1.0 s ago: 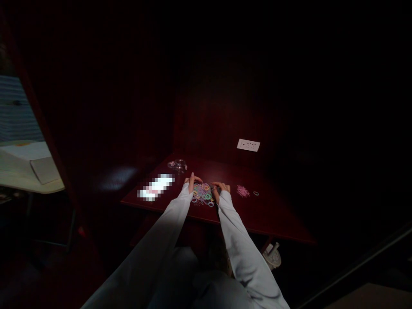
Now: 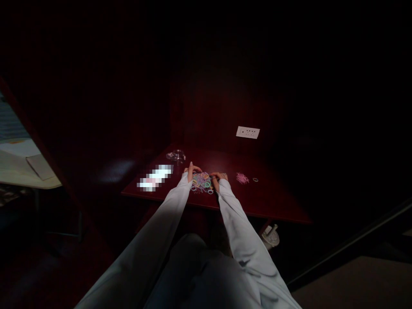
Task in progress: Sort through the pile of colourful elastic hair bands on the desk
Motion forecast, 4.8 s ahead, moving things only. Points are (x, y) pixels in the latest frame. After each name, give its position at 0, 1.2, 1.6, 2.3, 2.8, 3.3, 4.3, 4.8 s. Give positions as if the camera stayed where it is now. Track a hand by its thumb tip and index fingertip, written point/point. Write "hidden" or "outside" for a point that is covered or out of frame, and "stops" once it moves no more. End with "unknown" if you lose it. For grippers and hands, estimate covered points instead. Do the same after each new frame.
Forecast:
right hand: (213, 177)/(209, 176) (212, 178)/(207, 178) (211, 179)/(207, 178) (211, 179)/(207, 177) (212, 179)/(207, 178) (213, 177)/(208, 176) (204, 179)/(200, 171) (206, 178)/(202, 173)

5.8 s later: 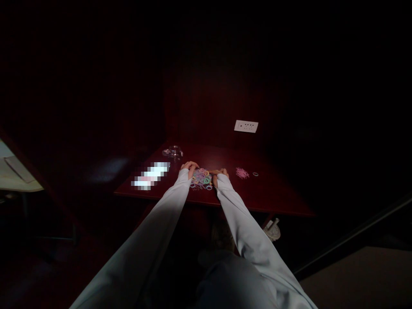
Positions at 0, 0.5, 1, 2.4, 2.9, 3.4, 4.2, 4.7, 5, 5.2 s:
left hand: (193, 165)/(198, 169) (193, 165)/(198, 169) (179, 156)/(193, 165) (189, 156)/(195, 170) (188, 156)/(196, 170) (193, 158)/(197, 172) (205, 172)/(204, 178) (205, 170)/(203, 176) (205, 169)/(205, 172) (200, 164)/(204, 169)
right hand: (214, 176)/(206, 172) (221, 171)/(216, 170) (208, 175)/(202, 178) (203, 186)/(201, 185) (203, 188)/(200, 184) (204, 184)/(202, 182) (208, 178)/(207, 176) (209, 172)/(207, 172) (217, 167)/(216, 171) (228, 165)/(227, 168)

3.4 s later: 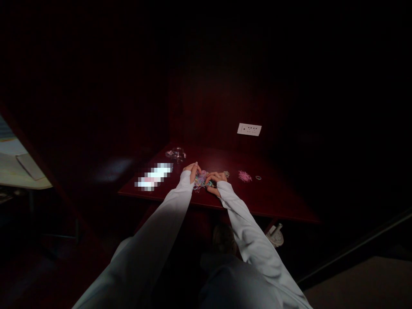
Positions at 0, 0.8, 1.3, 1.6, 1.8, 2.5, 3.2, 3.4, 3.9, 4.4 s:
left hand: (197, 161)/(200, 174) (208, 174)/(207, 180) (208, 172)/(206, 178) (207, 171)/(208, 174) (203, 167)/(207, 171) unknown
right hand: (207, 186)/(204, 185) (211, 180)/(209, 178) (212, 175)/(210, 175) (220, 169)/(219, 174) (231, 168)/(230, 171) (206, 174)/(205, 169) (200, 176)/(198, 171) (204, 175)/(199, 171) (193, 184)/(193, 182) (194, 182)/(194, 183)

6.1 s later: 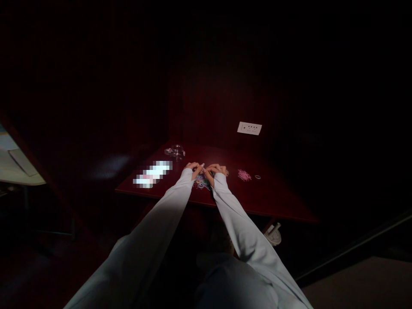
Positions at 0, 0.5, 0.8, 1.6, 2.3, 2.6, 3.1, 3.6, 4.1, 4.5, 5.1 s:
left hand: (204, 164)/(200, 172) (193, 160)/(197, 168) (194, 160)/(198, 167) (189, 158)/(196, 165) (188, 151)/(197, 159) (181, 151)/(194, 157) (181, 154)/(193, 160) (194, 158)/(199, 167) (201, 167)/(202, 169) (200, 164)/(199, 170) (198, 165)/(198, 171)
right hand: (203, 165)/(203, 172) (226, 162)/(226, 168) (228, 163)/(230, 172) (212, 172)/(208, 173) (207, 172)/(204, 170) (198, 168)/(196, 168) (191, 169)/(192, 171) (202, 158)/(199, 163) (203, 158)/(199, 164) (204, 160)/(202, 166) (232, 165)/(231, 170)

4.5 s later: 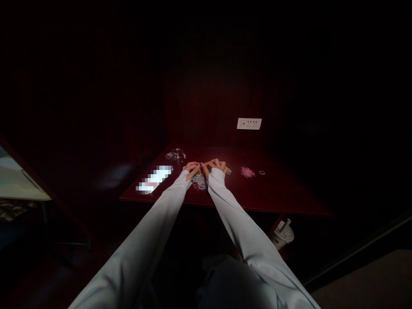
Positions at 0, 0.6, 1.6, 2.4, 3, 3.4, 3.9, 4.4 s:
left hand: (200, 165)/(200, 172) (198, 166)/(198, 172) (198, 165)/(199, 171) (215, 188)/(216, 172) (208, 176)/(208, 172) (205, 171)/(205, 168) (206, 174)/(207, 170) (201, 166)/(200, 166)
right hand: (203, 161)/(202, 167) (233, 163)/(233, 168) (255, 166)/(253, 163) (219, 170)/(215, 172) (219, 170)/(216, 171) (220, 174)/(221, 179) (216, 181)/(219, 184) (217, 177)/(221, 184)

